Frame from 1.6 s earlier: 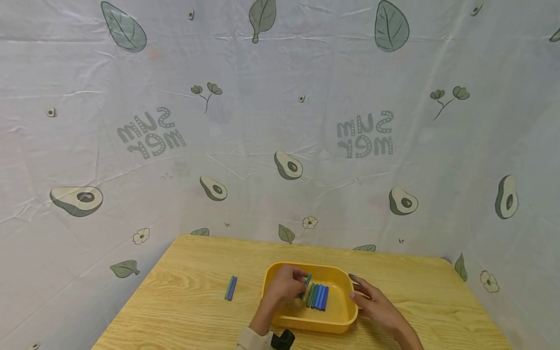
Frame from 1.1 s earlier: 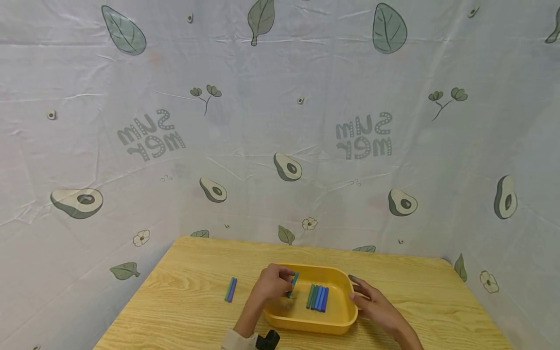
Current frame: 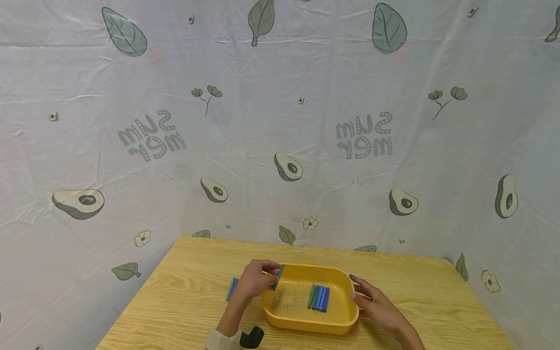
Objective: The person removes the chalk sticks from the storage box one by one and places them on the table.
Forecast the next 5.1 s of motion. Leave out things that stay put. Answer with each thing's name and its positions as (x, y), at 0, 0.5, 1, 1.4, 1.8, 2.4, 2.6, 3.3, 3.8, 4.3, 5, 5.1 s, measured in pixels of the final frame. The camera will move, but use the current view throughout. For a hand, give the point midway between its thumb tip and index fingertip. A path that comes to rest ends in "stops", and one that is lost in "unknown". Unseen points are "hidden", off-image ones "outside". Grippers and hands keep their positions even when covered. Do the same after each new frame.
green chalk stick: (277, 277) (270, 277) (260, 275) (248, 279) (233, 282) (227, 286) stops
left hand: (285, 274) (276, 274) (266, 273) (254, 276) (239, 279) (233, 283) (232, 282) (233, 280) (238, 269) (248, 265) (268, 262) (271, 262)

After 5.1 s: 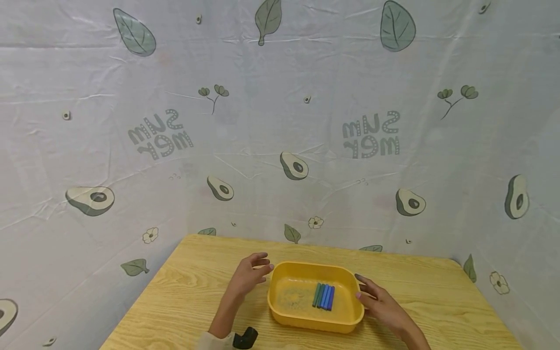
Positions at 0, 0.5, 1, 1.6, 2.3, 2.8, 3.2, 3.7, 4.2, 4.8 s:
left hand: (276, 260) (292, 262) (306, 268) (315, 277) (322, 283) (325, 289) (325, 292) (323, 293) (325, 291) (324, 287)

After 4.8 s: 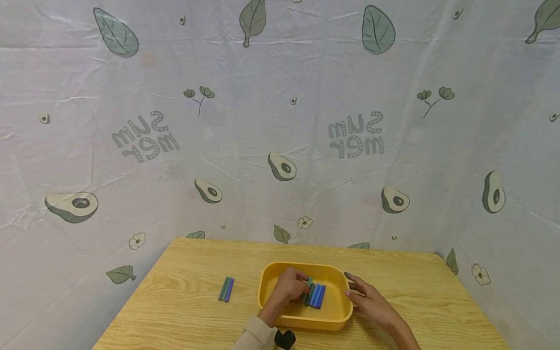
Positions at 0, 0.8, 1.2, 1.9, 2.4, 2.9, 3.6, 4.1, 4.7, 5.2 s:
sea-green chalk stick: (307, 290) (303, 282) (295, 276) (277, 271) (257, 271) (233, 273) (215, 277) (217, 281) (221, 286) (220, 287)
left hand: (314, 286) (311, 277) (302, 271) (284, 266) (264, 266) (239, 270) (220, 272) (224, 277) stops

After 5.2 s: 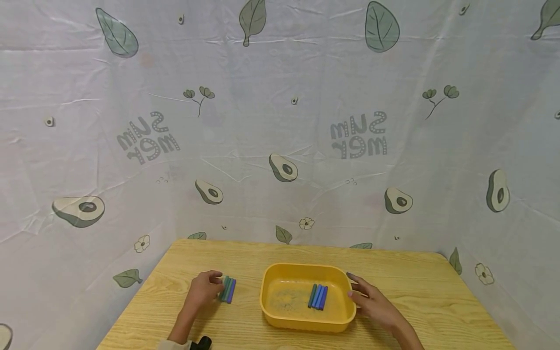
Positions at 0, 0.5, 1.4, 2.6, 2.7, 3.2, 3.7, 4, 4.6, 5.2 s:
left hand: (228, 280) (235, 270) (265, 263) (298, 262) (301, 262) (313, 264) (316, 274) (318, 279) (320, 282) (321, 288)

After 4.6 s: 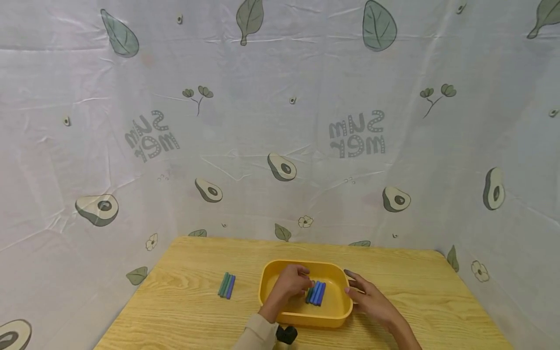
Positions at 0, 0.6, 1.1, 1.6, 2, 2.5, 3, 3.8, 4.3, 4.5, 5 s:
teal chalk stick: (310, 293) (310, 291) (310, 292) (309, 292) (310, 289) (308, 283) (304, 286) (277, 272) (259, 269) (255, 268) (243, 270)
left hand: (317, 278) (318, 284) (318, 287) (317, 288) (319, 286) (316, 280) (312, 282) (284, 267) (265, 265) (261, 264) (249, 266)

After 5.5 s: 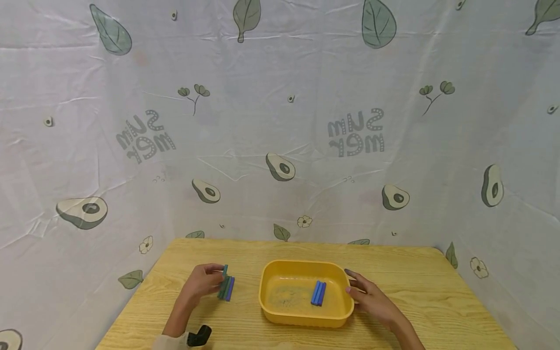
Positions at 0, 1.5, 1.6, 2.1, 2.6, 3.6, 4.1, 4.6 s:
left hand: (230, 272) (225, 280) (225, 279) (225, 276) (229, 267) (264, 261) (285, 260) (301, 263)

